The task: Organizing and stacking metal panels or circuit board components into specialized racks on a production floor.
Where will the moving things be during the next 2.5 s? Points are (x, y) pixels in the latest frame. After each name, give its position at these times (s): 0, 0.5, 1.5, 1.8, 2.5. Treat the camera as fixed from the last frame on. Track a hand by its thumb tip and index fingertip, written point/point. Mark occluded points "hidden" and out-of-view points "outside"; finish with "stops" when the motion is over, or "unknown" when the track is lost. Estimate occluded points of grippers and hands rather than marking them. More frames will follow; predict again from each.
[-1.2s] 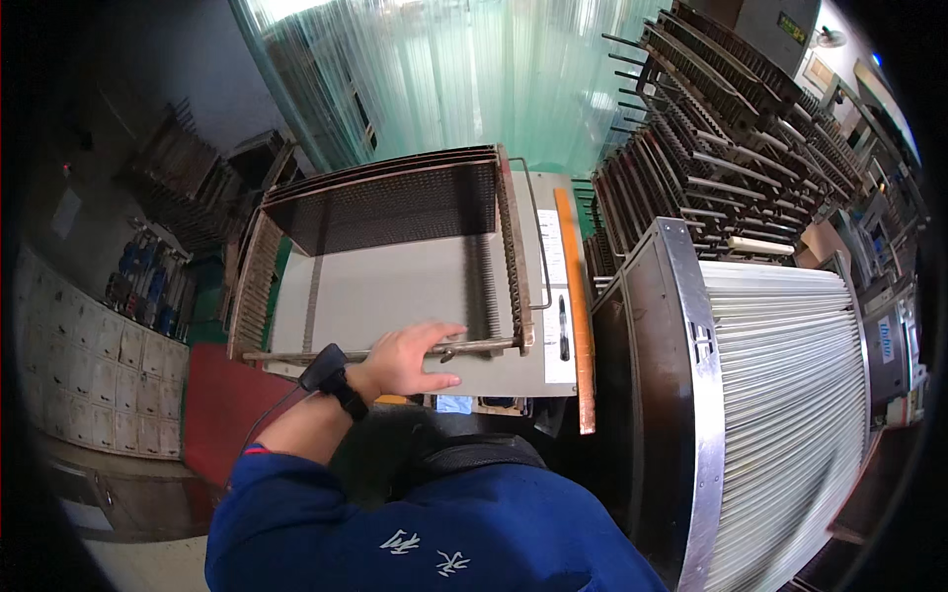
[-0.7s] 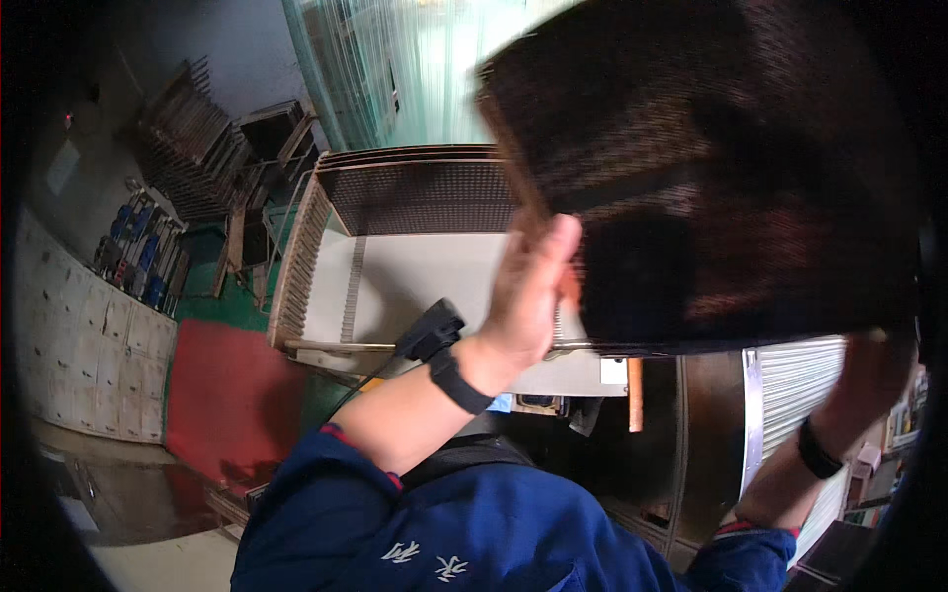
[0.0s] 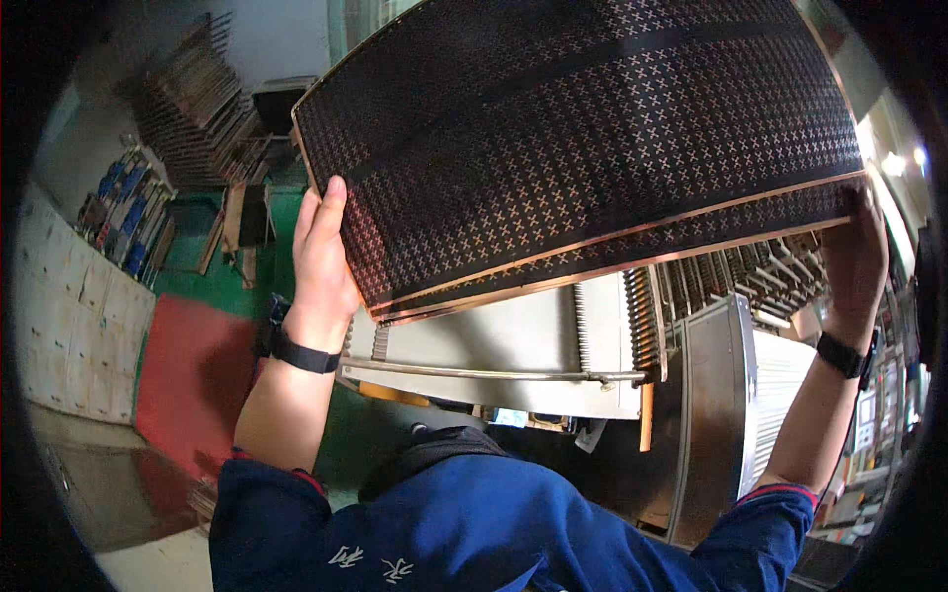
bunch of black copper-edged circuit panels: (570, 133) (596, 141) (533, 92) (515, 80) (532, 90)
left hand: (333, 179)/(354, 163) (367, 169)/(384, 148) (281, 44)/(297, 39) (244, 48)/(260, 43) (316, 47)/(325, 41)
right hand: (869, 203)/(852, 162) (801, 178)/(783, 158) (797, 149)/(807, 130) unknown

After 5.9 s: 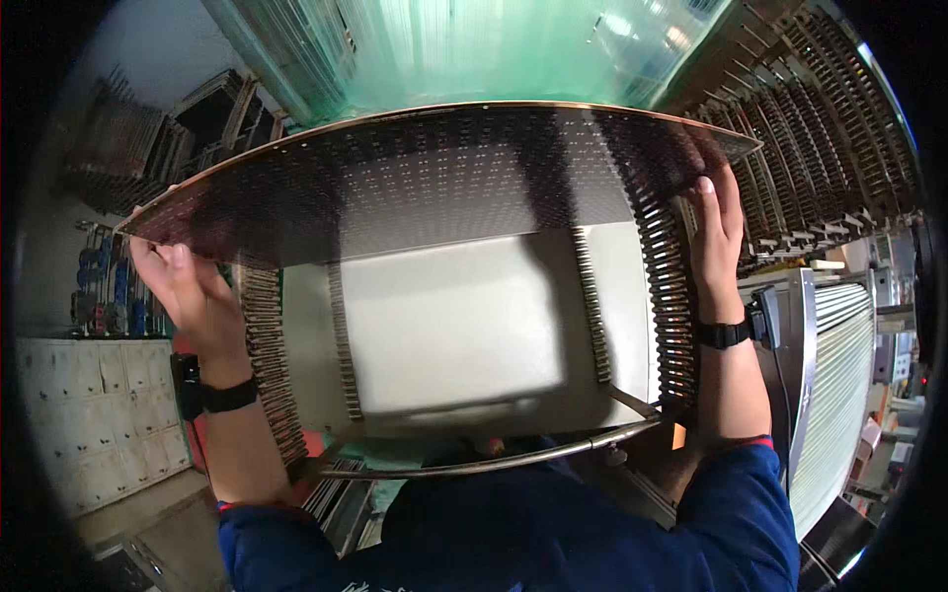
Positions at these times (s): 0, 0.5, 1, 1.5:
bunch of black copper-edged circuit panels: (444, 178) (433, 180) (434, 180) (417, 193)
left hand: (171, 240)/(155, 201) (185, 233)/(147, 205) (184, 236)/(147, 207) (199, 194)/(154, 106)
right hand: (704, 175)/(706, 143) (701, 175)/(703, 141) (705, 177)/(711, 145) (596, 477)/(596, 433)

